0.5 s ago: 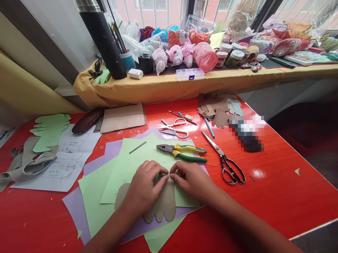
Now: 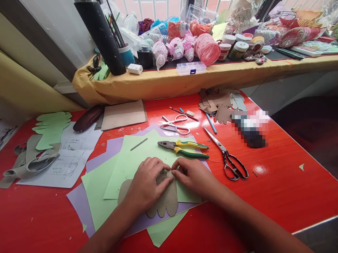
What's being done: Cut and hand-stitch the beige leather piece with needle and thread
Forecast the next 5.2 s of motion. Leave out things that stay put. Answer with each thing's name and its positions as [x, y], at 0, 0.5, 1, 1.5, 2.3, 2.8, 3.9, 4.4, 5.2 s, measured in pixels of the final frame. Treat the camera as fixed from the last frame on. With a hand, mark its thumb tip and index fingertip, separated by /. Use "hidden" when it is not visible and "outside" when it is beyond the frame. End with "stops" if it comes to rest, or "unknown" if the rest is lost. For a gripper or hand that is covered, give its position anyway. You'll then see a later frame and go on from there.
right hand: [174, 172]/[173, 172] [175, 172]/[173, 172] [173, 168]/[173, 170] [172, 172]/[172, 172] [174, 172]/[173, 173] [175, 171]/[173, 172] [175, 173]/[174, 173] [175, 172]/[174, 173] [174, 179]/[177, 181]

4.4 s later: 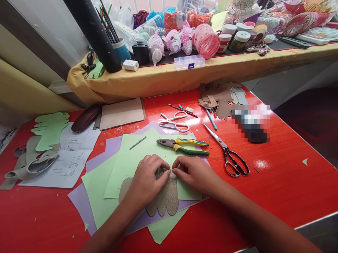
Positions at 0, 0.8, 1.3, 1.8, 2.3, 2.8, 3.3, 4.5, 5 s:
left hand: [167, 169]/[169, 171] [171, 175]/[174, 169] [169, 175]/[174, 169] [169, 175]/[172, 169] [170, 173]/[173, 169] [167, 170]/[172, 170] stops
right hand: [175, 171]/[174, 171] [174, 177]/[176, 179] [176, 175]/[178, 180] [176, 176]/[179, 181] [176, 176]/[180, 182] [176, 176]/[181, 182] [177, 175]/[182, 182] [174, 172]/[175, 172] [174, 172]/[175, 171]

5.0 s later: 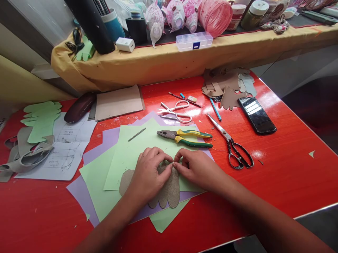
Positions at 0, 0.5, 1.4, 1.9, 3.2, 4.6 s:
left hand: [170, 163]/[172, 163] [169, 163]/[173, 163] [170, 164]/[174, 163] [170, 163]/[173, 164] [169, 163]/[172, 165] [143, 135]/[137, 137]

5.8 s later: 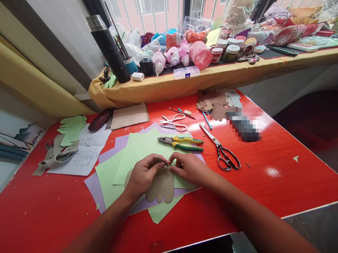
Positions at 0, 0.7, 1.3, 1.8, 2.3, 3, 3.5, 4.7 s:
yellow and green pliers: [177, 142] [177, 142] [177, 142] [177, 142] [177, 142] [177, 142] [177, 142] [190, 168]
thin metal punch rod: [161, 162] [164, 162] [164, 162] [164, 162] [165, 163] [166, 163] [166, 165] [165, 169]
right hand: [171, 168]/[169, 164] [172, 168]/[169, 164] [171, 168]/[169, 164] [171, 168]/[169, 165] [172, 167]/[169, 165] [171, 166]/[171, 165] [186, 146]/[187, 133] [188, 169]/[191, 178]

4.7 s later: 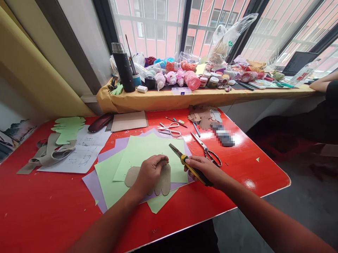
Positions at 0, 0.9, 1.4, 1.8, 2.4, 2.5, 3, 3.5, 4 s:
yellow and green pliers: [185, 161] [177, 157] [174, 157] [173, 158] [172, 160] [172, 160] [180, 159] [174, 159] [172, 156]
right hand: [184, 160]/[186, 169] [177, 164]/[178, 154] [175, 164]/[170, 148] [174, 163]/[169, 148] [174, 166]/[168, 150] [174, 165]/[168, 151] [180, 165]/[172, 149] [177, 164]/[170, 148] [177, 161]/[168, 147]

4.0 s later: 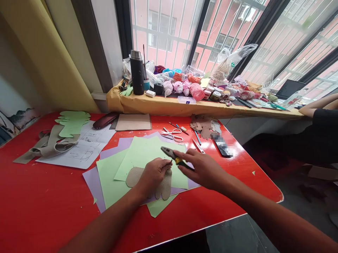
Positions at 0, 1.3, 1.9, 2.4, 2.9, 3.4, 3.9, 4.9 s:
yellow and green pliers: [178, 160] [179, 165] [184, 165] [180, 164] [183, 150] [194, 161] [177, 156] [177, 150]
beige scalloped leather piece: [158, 185] [158, 185] [157, 186] [158, 185] [158, 185] [157, 185] [158, 184] [160, 177]
left hand: [170, 163]/[173, 166] [170, 164]/[174, 166] [170, 164]/[173, 167] [170, 164]/[173, 167] [170, 164]/[173, 167] [169, 165]/[173, 169] [169, 163]/[172, 167] [167, 161]/[168, 161]
right hand: [182, 164]/[174, 151] [181, 170]/[173, 154] [187, 171]/[180, 154] [183, 170]/[176, 152] [185, 158]/[177, 140] [195, 166]/[191, 150] [178, 162]/[174, 150] [172, 165]/[172, 168]

